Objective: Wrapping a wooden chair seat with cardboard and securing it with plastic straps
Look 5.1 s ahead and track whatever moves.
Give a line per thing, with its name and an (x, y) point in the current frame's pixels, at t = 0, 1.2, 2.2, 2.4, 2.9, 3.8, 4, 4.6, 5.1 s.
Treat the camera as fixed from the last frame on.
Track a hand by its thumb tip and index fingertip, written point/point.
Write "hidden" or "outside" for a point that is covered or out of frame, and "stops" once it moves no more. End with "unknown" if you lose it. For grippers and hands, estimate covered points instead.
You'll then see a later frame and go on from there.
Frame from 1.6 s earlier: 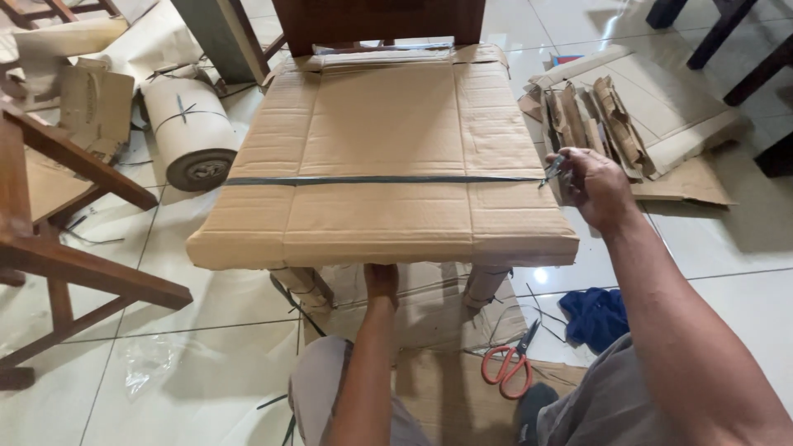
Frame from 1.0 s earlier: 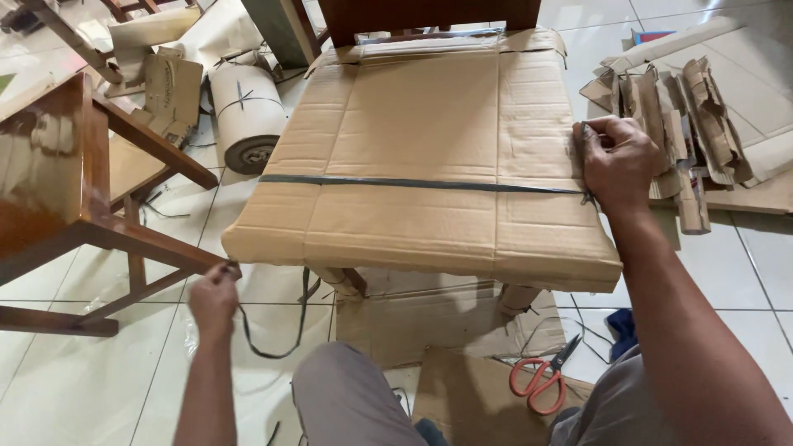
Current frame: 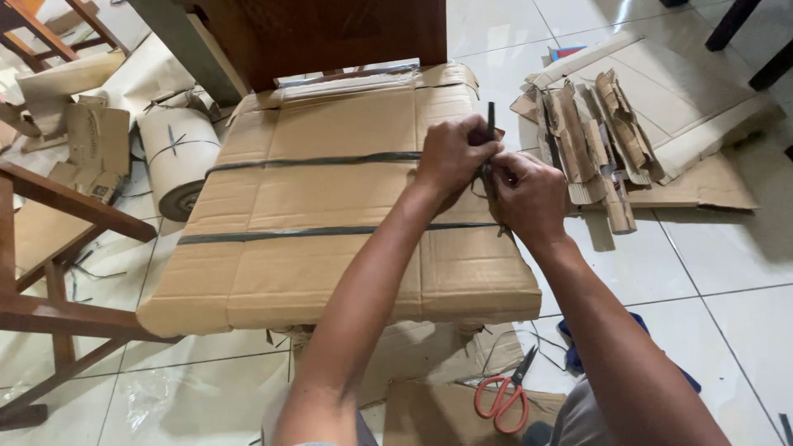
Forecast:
left hand: (498, 148)/(488, 138) (488, 153)/(493, 140) (502, 150)/(500, 150) (511, 153)/(510, 152) (501, 158)/(507, 144) (505, 163)/(510, 154) (506, 151)/(505, 144) (504, 153)/(504, 148) (484, 153)/(485, 150)
right hand: (491, 168)/(488, 164) (516, 146)/(513, 138) (518, 149)/(524, 149) (517, 151)/(521, 148) (516, 142)/(523, 148) (515, 149)/(510, 159) (514, 148)/(511, 157) (511, 148)/(508, 157) (510, 155)/(512, 162)

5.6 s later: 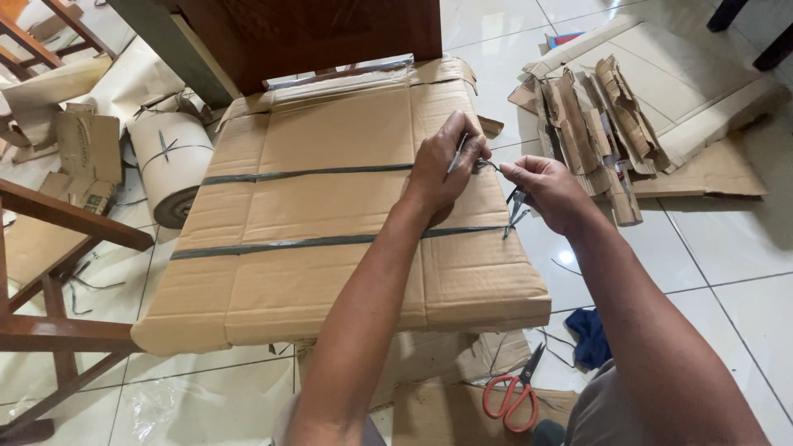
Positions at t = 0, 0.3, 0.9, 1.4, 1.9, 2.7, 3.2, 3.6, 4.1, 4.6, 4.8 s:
left hand: (484, 138)/(483, 144) (482, 129)/(481, 136) (482, 126)/(484, 134) (481, 125)/(482, 133) (481, 129)/(479, 135) (478, 128)/(478, 135) (475, 124)/(476, 136) (490, 140)/(476, 133) (490, 163)/(486, 160) (495, 157)/(494, 154) (495, 159)/(494, 156)
right hand: (501, 167)/(507, 176) (498, 167)/(504, 177) (501, 166)/(508, 176) (501, 173)/(495, 186) (515, 148)/(509, 154) (496, 156)/(497, 164) (494, 154)/(496, 157) (501, 161)/(499, 158) (502, 159)/(500, 159) (502, 153)/(503, 158) (496, 161)/(497, 166)

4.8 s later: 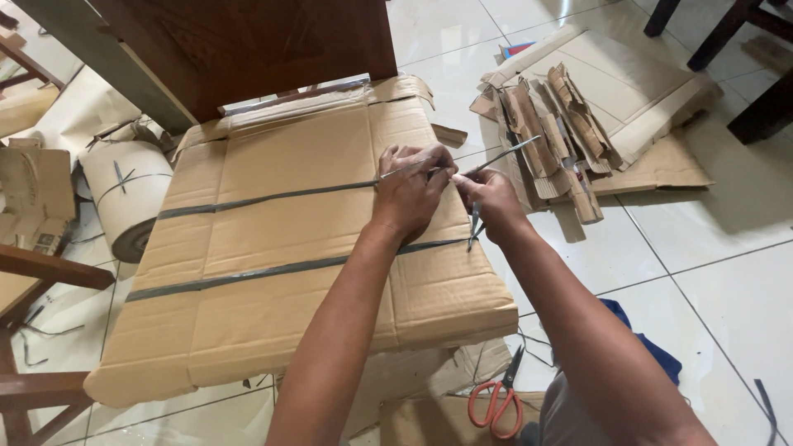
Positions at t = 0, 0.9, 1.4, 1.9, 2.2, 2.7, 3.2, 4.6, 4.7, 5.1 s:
left hand: (453, 174)/(452, 171) (454, 170)/(453, 166) (453, 180)/(454, 168) (449, 172)/(446, 161) (447, 172)/(452, 167) (449, 176)/(449, 173) (440, 164)/(441, 161) stops
right hand: (456, 175)/(457, 179) (459, 179)/(458, 180) (462, 163)/(469, 161) (455, 176)/(457, 169) (454, 168)/(451, 179) (462, 167)/(456, 172) (460, 173)/(461, 177) (461, 193)/(459, 190) (461, 191)/(459, 186) (460, 184)/(456, 185)

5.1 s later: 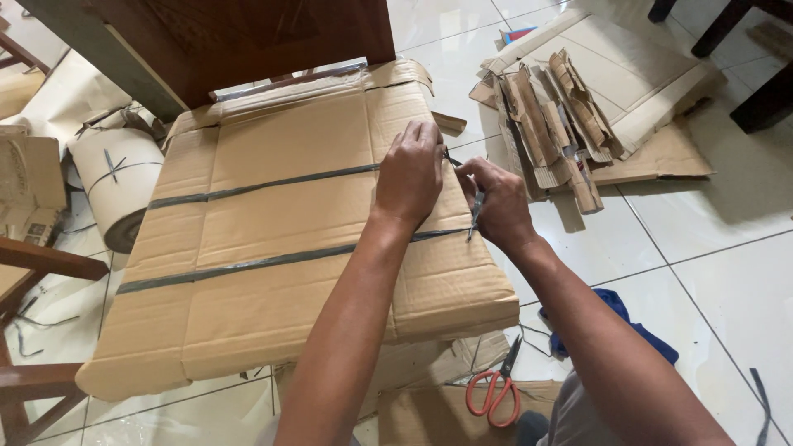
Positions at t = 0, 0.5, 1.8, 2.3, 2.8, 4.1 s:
left hand: (441, 149)/(438, 145) (441, 148)/(436, 145) (433, 143)/(438, 142) (433, 144)/(437, 144) (434, 145)/(437, 145) (424, 147)/(428, 142)
right hand: (459, 174)/(455, 175) (459, 189)/(454, 184) (444, 175)/(443, 169) (446, 177)/(442, 172) (441, 183)/(443, 181) (475, 163)/(460, 140)

